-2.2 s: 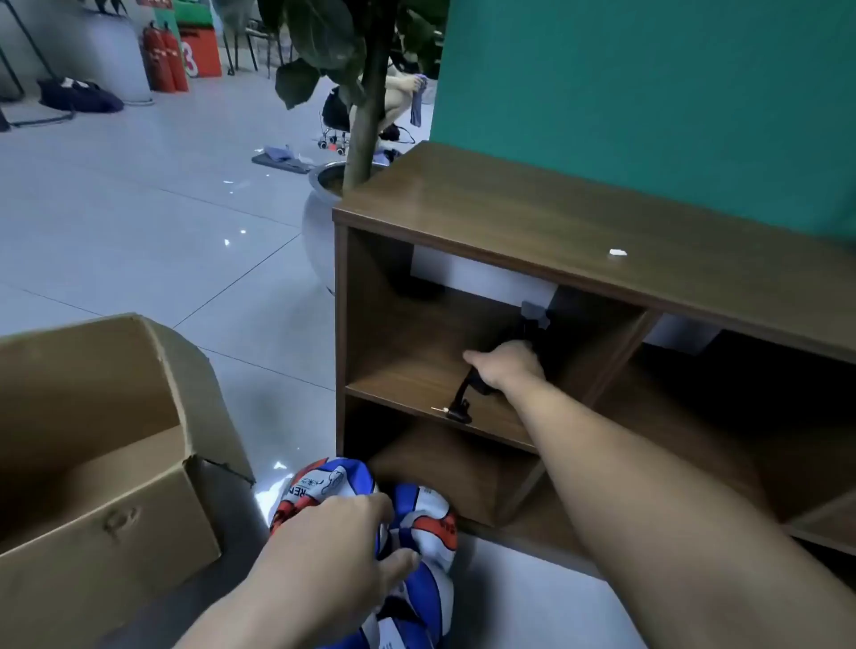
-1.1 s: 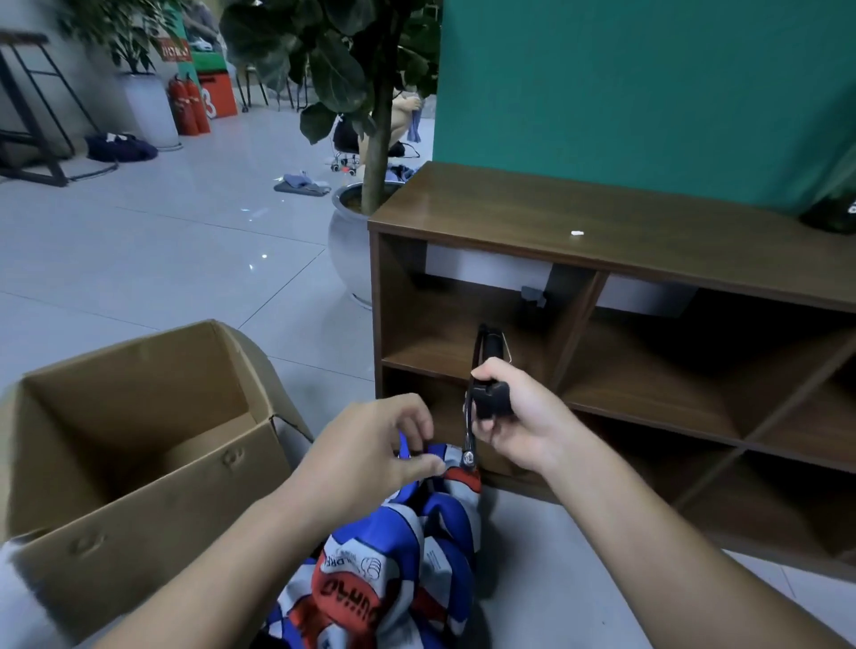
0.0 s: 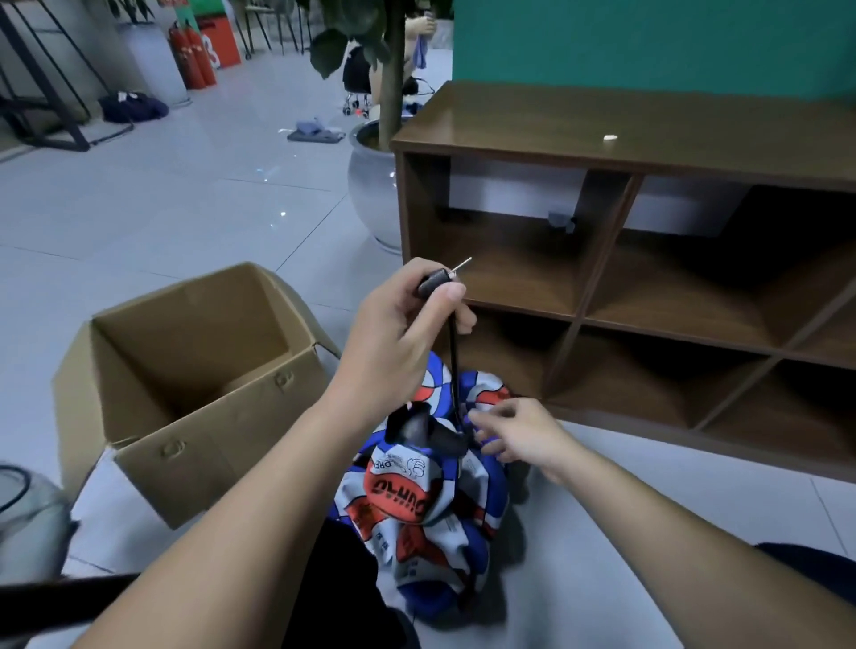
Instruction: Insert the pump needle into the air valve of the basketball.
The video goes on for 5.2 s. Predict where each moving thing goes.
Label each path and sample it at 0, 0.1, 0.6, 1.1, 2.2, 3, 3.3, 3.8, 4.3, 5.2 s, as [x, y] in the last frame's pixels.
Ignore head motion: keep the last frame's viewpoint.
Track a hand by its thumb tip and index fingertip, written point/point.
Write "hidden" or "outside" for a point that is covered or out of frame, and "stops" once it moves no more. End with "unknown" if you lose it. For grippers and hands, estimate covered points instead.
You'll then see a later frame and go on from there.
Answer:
black hand pump with hose and needle: [428, 431] [420, 429] [349, 463] [418, 456] [610, 415] [590, 470] [559, 452] [622, 450] [613, 447] [601, 442]
red, white and blue basketball: [409, 478] [409, 478] [413, 478] [516, 419] [682, 399] [677, 442] [708, 448] [711, 429] [719, 426] [757, 419]
left hand: [451, 290]/[457, 303] [439, 282]/[443, 296] [400, 269]/[411, 294] [485, 270]/[483, 298] [685, 306]/[678, 335] [671, 340]/[682, 357] [666, 344]/[674, 348] [671, 344]/[684, 354] [685, 352]/[696, 361] [614, 458]/[576, 380]
right hand: [468, 410]/[478, 426] [458, 442]/[467, 427] [405, 466]/[436, 441] [539, 401]/[562, 392] [737, 383]/[759, 356] [688, 405]/[715, 388] [700, 388]/[716, 375] [707, 372]/[730, 372] [707, 376]/[727, 370] [741, 378]/[762, 375]

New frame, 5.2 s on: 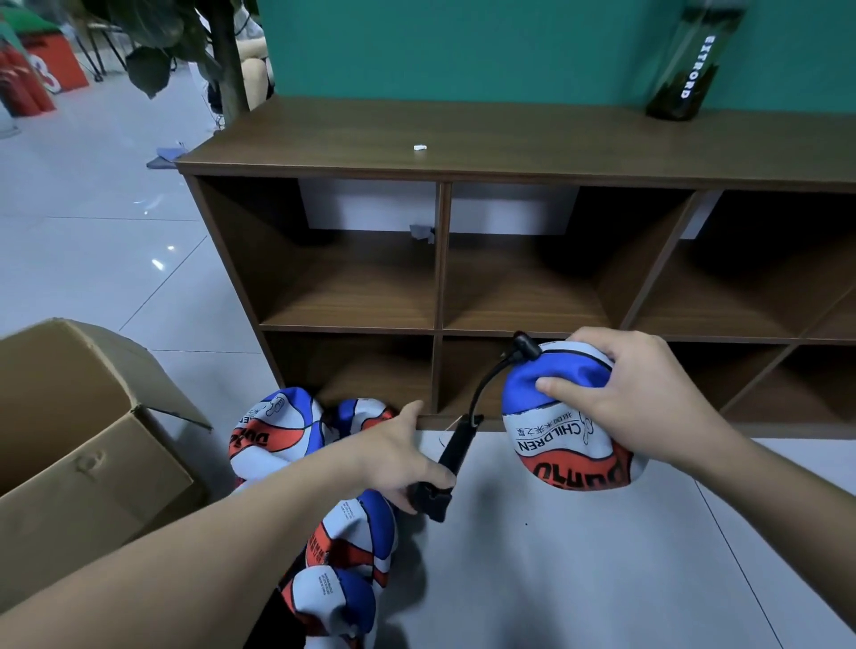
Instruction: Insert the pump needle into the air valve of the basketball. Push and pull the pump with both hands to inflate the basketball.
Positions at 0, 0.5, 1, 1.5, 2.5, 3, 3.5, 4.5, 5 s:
black hand pump with hose and needle: [448, 466] [406, 409] [429, 407] [446, 428] [457, 420] [471, 421] [460, 418] [477, 430] [468, 418]
red, white and blue basketball: [568, 418] [573, 450] [528, 512] [470, 556] stops
left hand: [455, 483]/[425, 401] [419, 412]/[405, 407] [472, 414]/[449, 403] [477, 447]/[446, 441] [473, 437]/[435, 437] [486, 425]/[453, 427] [455, 426]/[427, 427] [487, 434]/[455, 439] [467, 424]/[442, 428]
right hand: [545, 381]/[563, 374] [542, 415]/[556, 408] [529, 492]/[556, 480] [495, 382]/[498, 414] [558, 361]/[567, 394] [538, 383]/[542, 421] [591, 389]/[603, 411] [538, 401]/[543, 428] [593, 378]/[598, 404]

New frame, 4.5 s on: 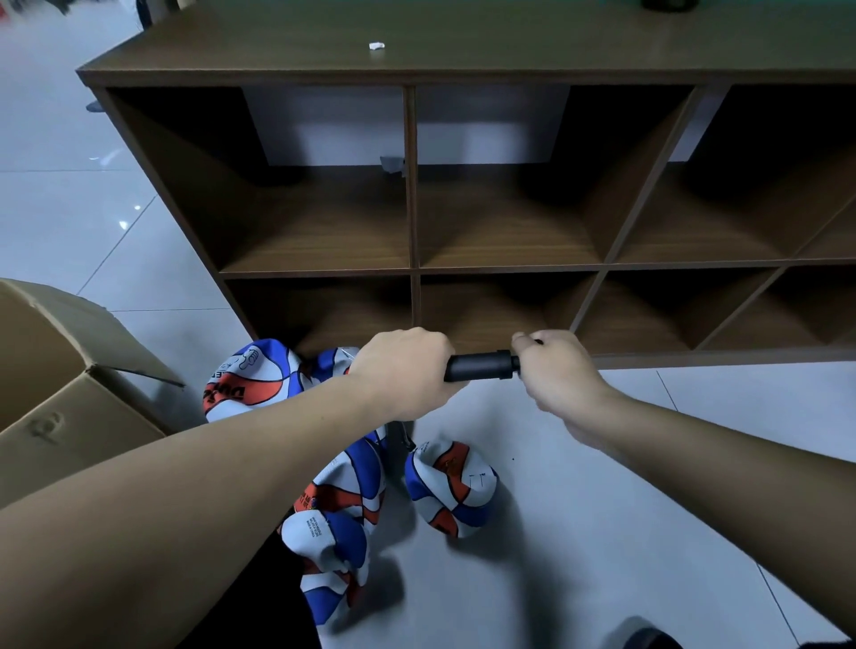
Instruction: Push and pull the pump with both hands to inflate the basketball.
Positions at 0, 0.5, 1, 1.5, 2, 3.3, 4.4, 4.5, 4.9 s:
black hand pump with hose and needle: [457, 368] [447, 357] [454, 370] [464, 356] [453, 357] [446, 358] [430, 356] [438, 362] [451, 364]
left hand: [468, 371]/[435, 379] [447, 363]/[421, 368] [451, 371]/[431, 378] [466, 364]/[445, 368] [444, 364]/[433, 368] [434, 366]/[418, 372] [425, 370]/[405, 376] [429, 372]/[412, 381] [443, 373]/[427, 378]
right hand: [521, 335]/[527, 361] [579, 307]/[584, 334] [533, 333]/[542, 365] [546, 307]/[557, 338] [568, 299]/[575, 336] [573, 317]/[576, 339] [576, 303]/[579, 323] [581, 309]/[581, 327] [545, 314]/[555, 345]

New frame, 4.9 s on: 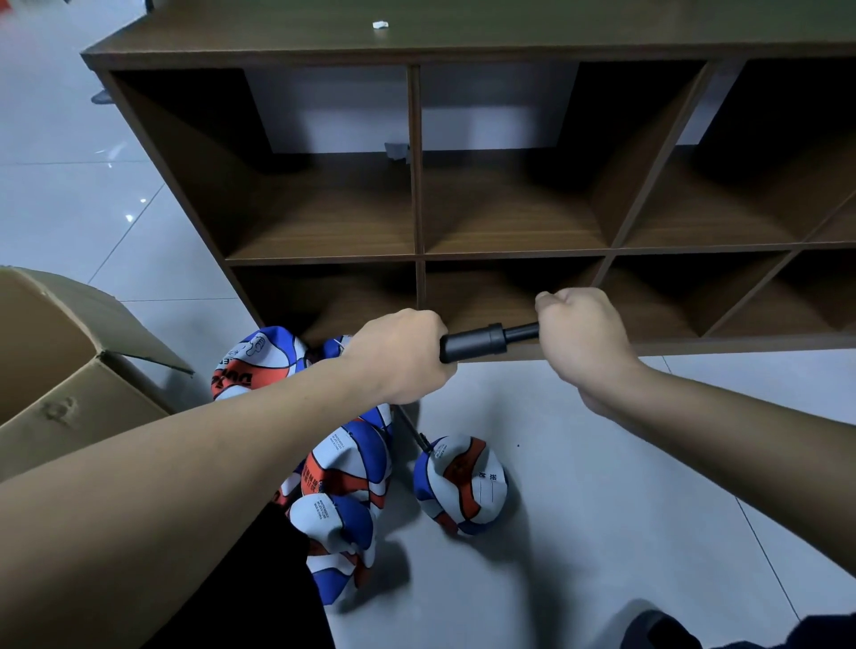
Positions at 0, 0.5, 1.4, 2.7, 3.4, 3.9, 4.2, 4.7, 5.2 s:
left hand: [447, 357]/[431, 361] [459, 359]/[438, 366] [444, 354]/[429, 356] [445, 354]/[425, 357] [458, 353]/[438, 359] [438, 354]/[418, 360] [452, 360]/[428, 364] [467, 362]/[435, 365] [446, 355]/[420, 360]
right hand: [550, 296]/[559, 327] [513, 308]/[519, 340] [545, 286]/[555, 324] [546, 282]/[555, 321] [535, 281]/[552, 318] [569, 265]/[579, 307] [537, 283]/[544, 326] [513, 287]/[523, 331] [574, 275]/[584, 314]

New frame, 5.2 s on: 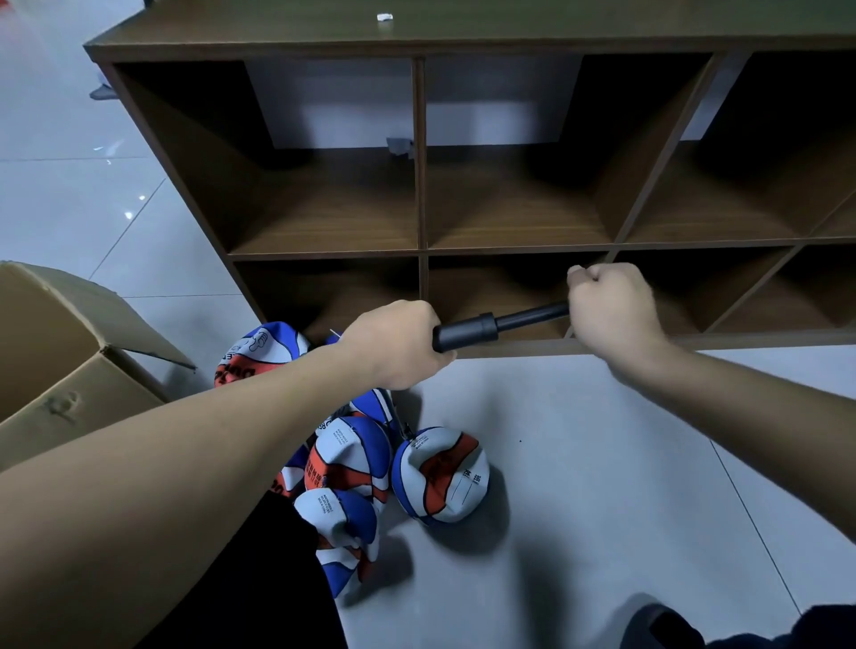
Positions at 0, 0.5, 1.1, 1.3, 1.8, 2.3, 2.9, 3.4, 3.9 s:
black hand pump with hose and needle: [452, 336] [466, 345] [445, 334] [451, 334] [461, 346] [454, 345] [453, 349] [459, 352] [434, 343]
left hand: [451, 349]/[425, 354] [472, 353]/[449, 357] [439, 352]/[414, 358] [442, 349]/[423, 356] [461, 355]/[441, 361] [453, 361]/[429, 368] [441, 360]/[426, 363] [451, 358]/[436, 367] [426, 359]/[406, 363]
right hand: [580, 269]/[590, 308] [527, 289]/[528, 331] [591, 260]/[618, 287] [581, 268]/[590, 301] [530, 294]/[532, 333] [537, 290]/[553, 326] [550, 305]/[550, 330] [519, 314]/[528, 339] [575, 289]/[575, 314]

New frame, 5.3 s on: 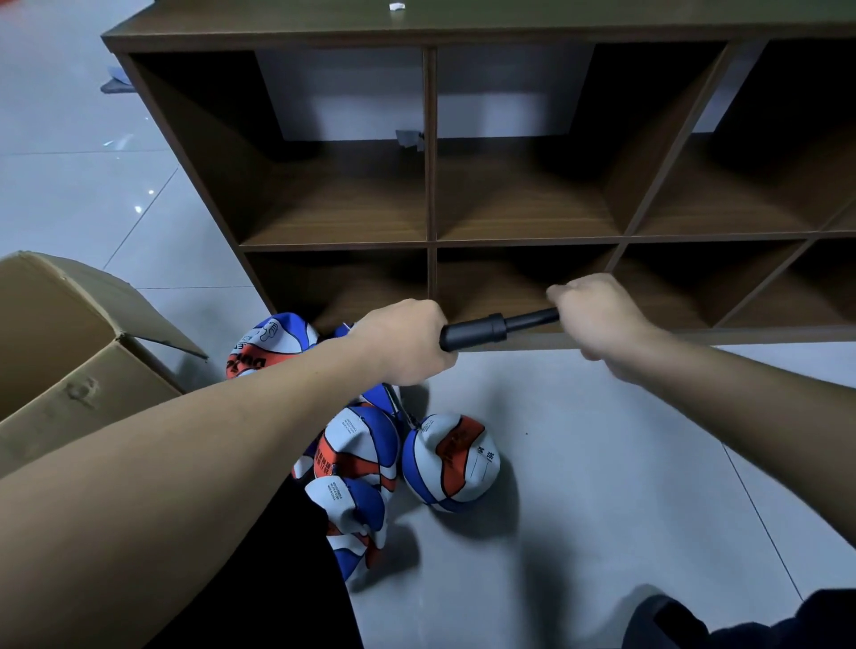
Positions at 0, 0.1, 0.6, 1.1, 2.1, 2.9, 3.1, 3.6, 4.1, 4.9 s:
left hand: [450, 351]/[433, 356] [437, 351]/[417, 354] [454, 345]/[434, 350] [461, 349]/[440, 354] [445, 346]/[427, 352] [471, 350]/[446, 354] [445, 349]/[416, 351] [459, 336]/[436, 343] [477, 342]/[450, 346] [461, 345]/[436, 348]
right hand: [562, 293]/[568, 311] [587, 286]/[580, 304] [562, 299]/[566, 318] [521, 302]/[529, 333] [560, 309]/[557, 316] [533, 295]/[541, 322] [592, 279]/[592, 303] [560, 295]/[567, 317] [530, 286]/[531, 320] [586, 284]/[581, 297]

